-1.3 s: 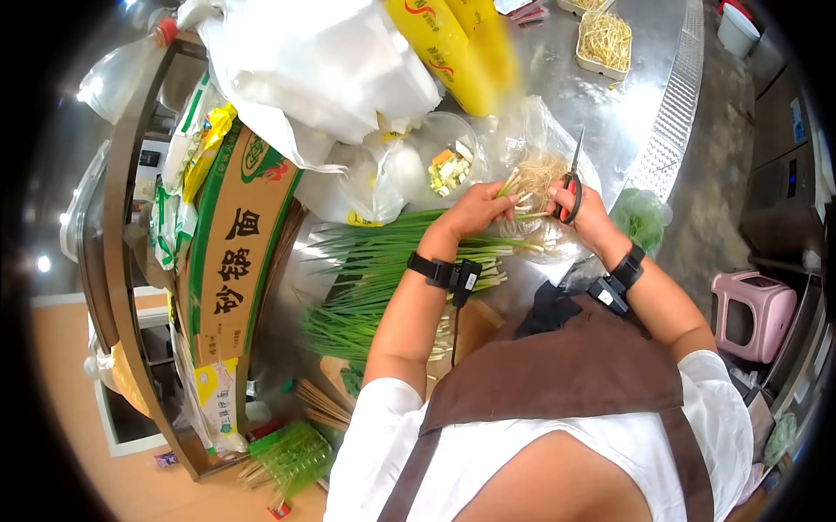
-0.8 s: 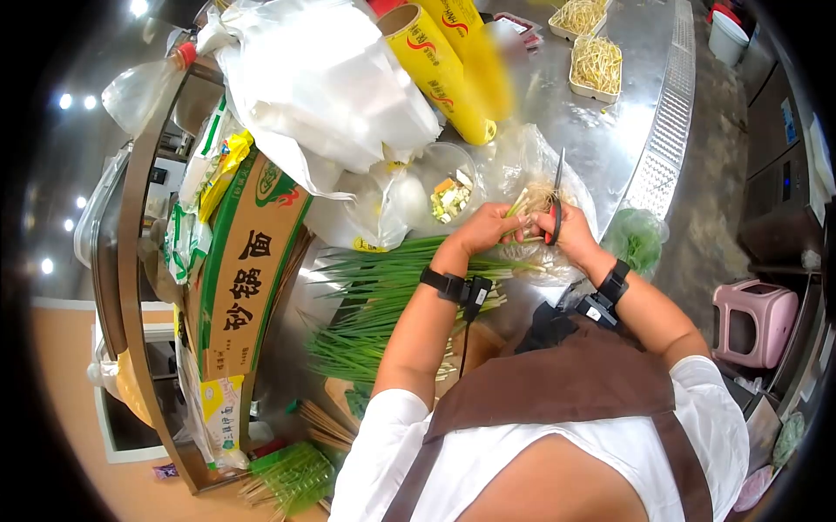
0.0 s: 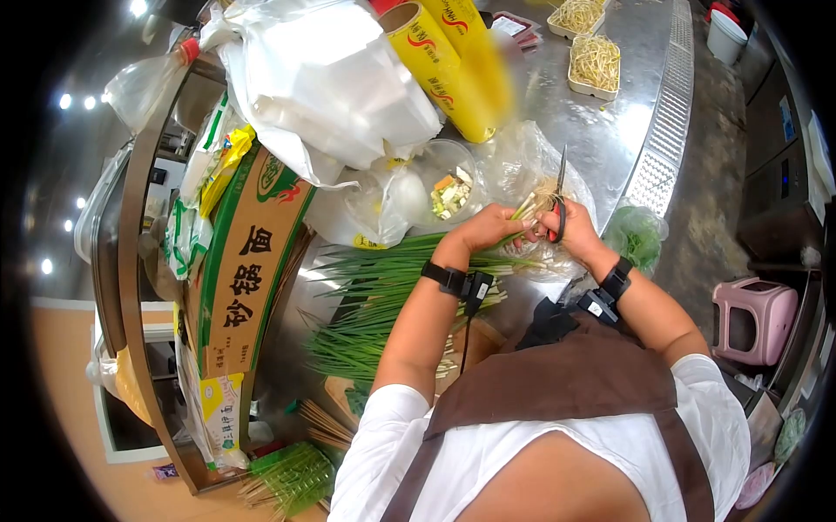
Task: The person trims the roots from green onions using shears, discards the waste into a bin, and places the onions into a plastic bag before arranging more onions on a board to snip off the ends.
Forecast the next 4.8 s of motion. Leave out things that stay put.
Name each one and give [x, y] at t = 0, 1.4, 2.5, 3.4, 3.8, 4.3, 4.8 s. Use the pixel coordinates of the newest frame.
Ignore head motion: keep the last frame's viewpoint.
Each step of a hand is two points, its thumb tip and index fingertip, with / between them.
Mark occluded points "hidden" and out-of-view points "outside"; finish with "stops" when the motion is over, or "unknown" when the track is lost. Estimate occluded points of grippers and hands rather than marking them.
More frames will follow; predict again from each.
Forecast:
red and black scissors: [559, 197] [561, 189] [567, 187] [581, 242] [566, 241] stops
left hand: [531, 225]/[534, 233] [538, 223]/[538, 230] [537, 216]/[539, 226] [533, 207]/[538, 215] [534, 212]/[538, 216] [541, 220]/[548, 225] [545, 226]/[546, 233]
right hand: [539, 214]/[538, 215] [541, 203]/[543, 209] [547, 203]/[547, 205] [564, 243]/[583, 257] [554, 249]/[572, 256] stops

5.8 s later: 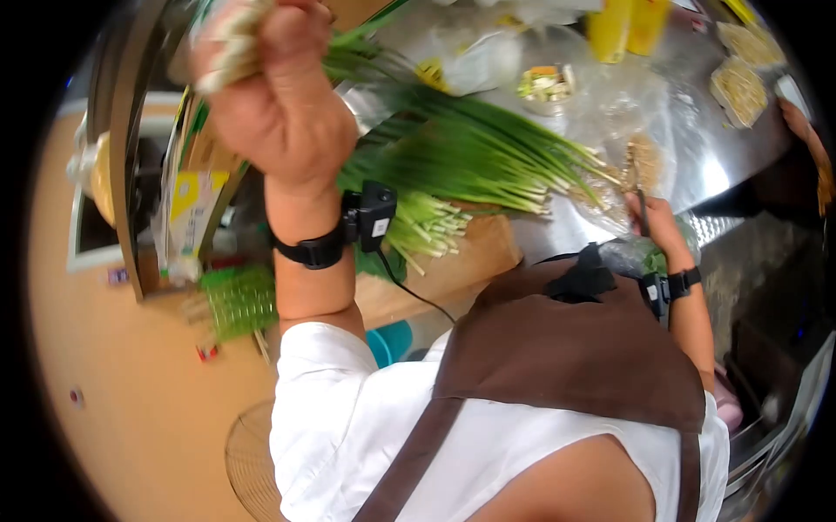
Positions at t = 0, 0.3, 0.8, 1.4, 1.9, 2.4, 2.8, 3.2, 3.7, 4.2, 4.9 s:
red and black scissors: [637, 193] [639, 195] [635, 193] [656, 184] [677, 148] stops
bunch of green onions: [333, 59] [316, 192] [351, 198] [447, 169] [446, 174] [437, 174] [426, 173] [435, 166] [458, 179] stops
large bunch of green onions: [483, 133] [483, 133] [483, 133] [483, 133] [483, 133] [470, 124] [456, 123] [461, 91] [645, 127] [625, 174] [646, 209]
left hand: [279, 9]/[315, 5] [287, 185]/[275, 168] [438, 206]/[454, 190] [518, 226]/[523, 180] [506, 200]/[512, 193] [505, 200]/[511, 194] [504, 200]/[509, 194] [504, 201]/[512, 191] [523, 233]/[540, 173] [639, 201]/[634, 189] [635, 196]/[631, 200]
right hand: [628, 194]/[635, 220] [626, 193]/[633, 217] [622, 193]/[634, 215] [643, 181]/[651, 203] [676, 148]/[687, 154] [542, 177]/[539, 128] [542, 154]/[542, 136] [551, 147]/[557, 126] [659, 178]/[674, 151] [624, 262]/[648, 210] [697, 310]/[703, 245]

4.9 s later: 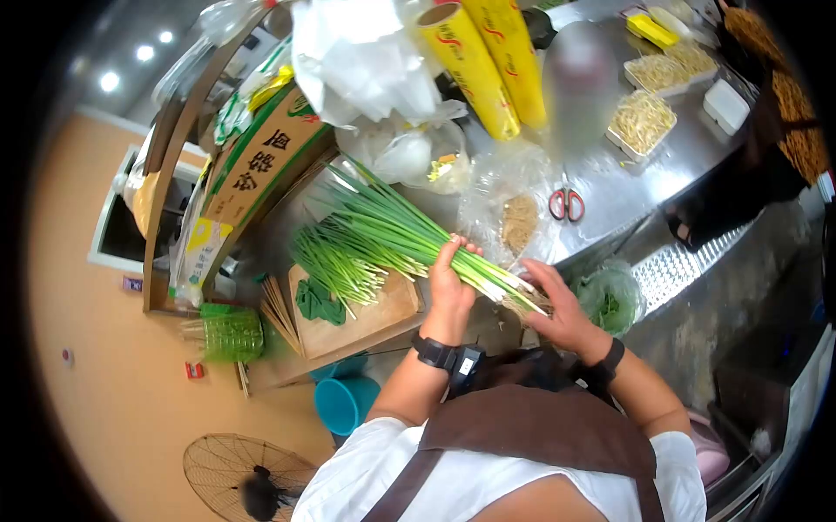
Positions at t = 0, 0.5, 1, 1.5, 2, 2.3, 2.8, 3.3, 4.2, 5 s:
large bunch of green onions: [418, 235] [409, 248] [410, 248] [410, 248] [413, 244] [410, 241] [421, 235] [421, 242] [433, 242] [443, 236]
small bunch of green onions: hidden hidden hidden hidden hidden hidden hidden hidden [458, 223] [478, 242]
left hand: [456, 236]/[457, 240] [452, 243]/[455, 246] [453, 251]/[456, 253] [458, 255]/[461, 249] [475, 268]/[485, 263] [473, 260]/[484, 254] [484, 255]/[490, 255] [455, 254]/[468, 242] [452, 240]/[458, 224] [456, 240]/[464, 221]
right hand: [521, 320]/[526, 264] [491, 332]/[493, 281] [475, 322]/[477, 266] [495, 291]/[495, 280] [471, 314]/[476, 300] [486, 310]/[484, 297] [484, 311]/[485, 304] [475, 314]/[477, 304] [518, 256]/[518, 260] [533, 290]/[540, 281]

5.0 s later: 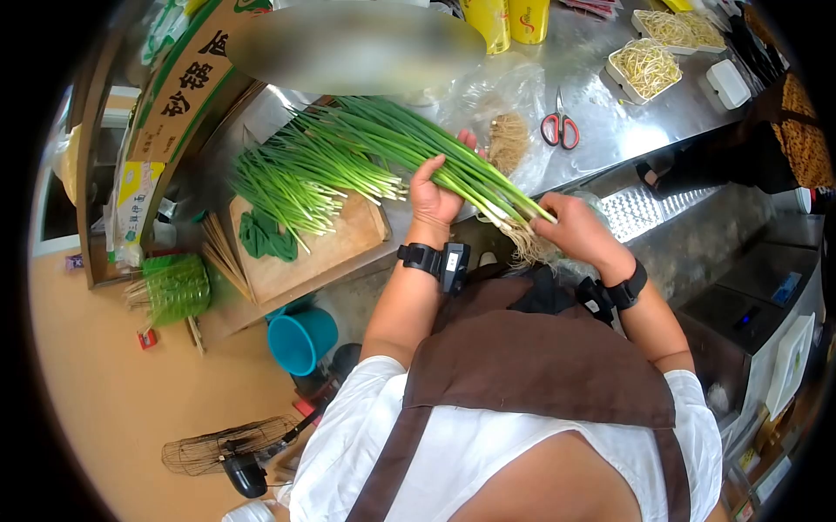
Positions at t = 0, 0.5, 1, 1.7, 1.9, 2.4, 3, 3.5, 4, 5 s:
red and black scissors: [559, 124] [559, 124] [559, 124] [559, 124] [559, 124] [559, 124] [559, 124] [559, 124] [559, 126] [564, 147]
large bunch of green onions: [428, 151] [434, 142] [410, 136] [398, 137] [400, 136] [398, 139] [374, 127] [371, 106] stops
small bunch of green onions: [470, 161] [491, 153] [455, 142] [445, 142] [447, 142] [453, 146] [447, 90] [476, 105] [424, 111] [433, 105]
left hand: [443, 157]/[451, 135] [444, 154]/[462, 130] [438, 157]/[457, 129] [434, 152]/[451, 130] [434, 150]/[453, 132] [438, 151]/[452, 133] [422, 125]/[422, 120] [402, 141]/[390, 134] [493, 139]/[495, 134] [482, 113]/[485, 118]
right hand: [536, 223]/[542, 212] [557, 192]/[559, 184] [522, 191]/[535, 187] [511, 183]/[517, 195] [522, 178]/[530, 186] [522, 192]/[537, 192] [533, 151]/[538, 143] [537, 160]/[543, 159] [566, 119]/[567, 128] [531, 128]/[535, 136]

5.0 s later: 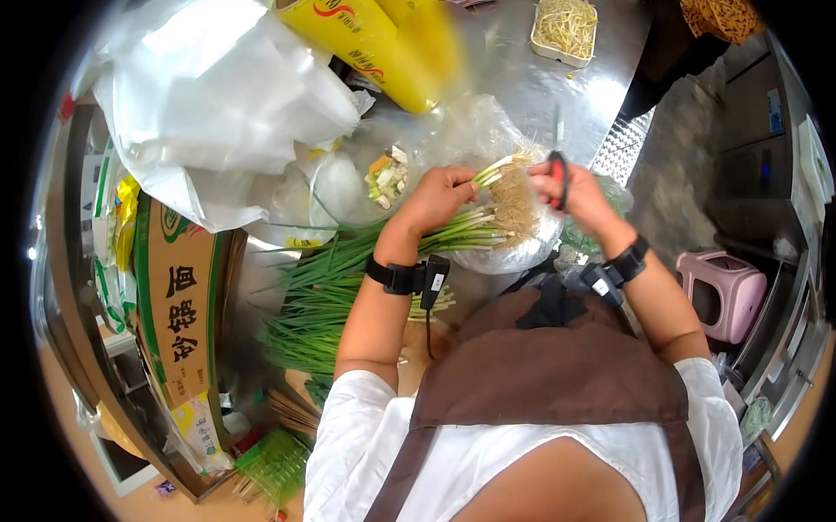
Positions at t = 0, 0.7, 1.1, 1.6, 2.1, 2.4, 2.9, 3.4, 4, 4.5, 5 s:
red and black scissors: [558, 163] [548, 166] [534, 216] [528, 209] [521, 180] [535, 126] [528, 131] stops
small bunch of green onions: [425, 209] [429, 205] [435, 209] [446, 214] [450, 206] [473, 222] [551, 263] [590, 307] [572, 224] [566, 213] [583, 207]
clear plastic bag: hidden hidden hidden hidden hidden hidden [611, 248] [603, 226] [612, 228] [611, 223] [615, 218]
left hand: [475, 189]/[479, 189] [476, 181]/[476, 195] [483, 185]/[494, 195] [484, 191]/[494, 197] [476, 195]/[473, 199] [490, 217]/[485, 208] [583, 299]/[592, 271] [608, 308]/[599, 316] [579, 223]/[563, 208] [564, 218]/[565, 202] [585, 211]/[581, 206]
right hand: [533, 179]/[538, 181] [522, 179]/[527, 182] [519, 229]/[539, 235] [517, 218]/[531, 229] [529, 195]/[542, 204] [530, 141]/[533, 143] [616, 190]/[621, 166] [594, 262]/[588, 260] [619, 269]/[615, 266] [630, 260]/[627, 257] [640, 253]/[637, 243]

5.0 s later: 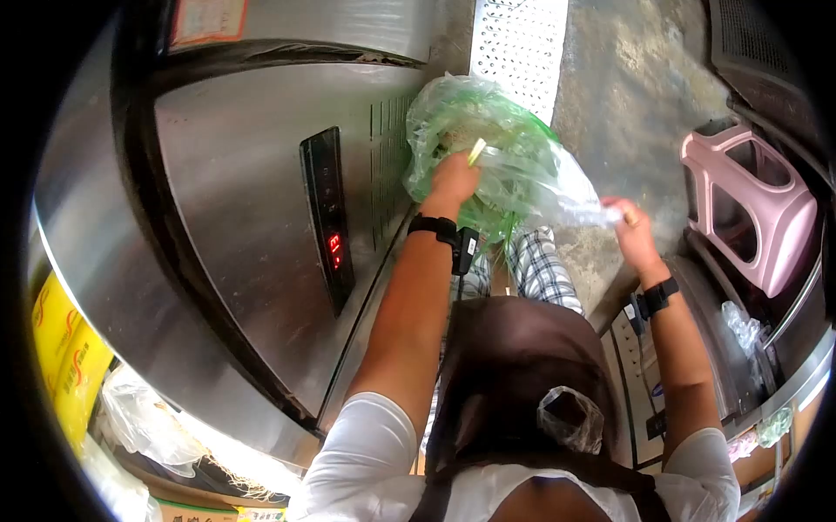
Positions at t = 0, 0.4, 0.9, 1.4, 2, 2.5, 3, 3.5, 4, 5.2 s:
small bunch of green onions: [473, 159] [425, 209] [395, 324] [402, 336] [454, 331] [422, 384] [420, 377] [394, 372] outside [243, 494]
clear plastic bag: [538, 183] [497, 171] [466, 186] [431, 200] [484, 203] [451, 235] [433, 200] [576, 189] [650, 202] outside
left hand: [479, 168]/[470, 155] [437, 197]/[426, 204] [405, 286]/[405, 295] [385, 299]/[382, 313] [450, 298]/[442, 300] [416, 379]/[387, 360] [385, 335]/[395, 340] [411, 352]/[414, 340] unknown
right hand: [612, 221]/[603, 203] [563, 226]/[567, 203] [482, 186]/[491, 161] [494, 142]/[498, 142] [445, 197]/[436, 176] [495, 149]/[494, 139] [523, 180]/[510, 170] [594, 198]/[569, 184] [669, 238]/[645, 225] unknown

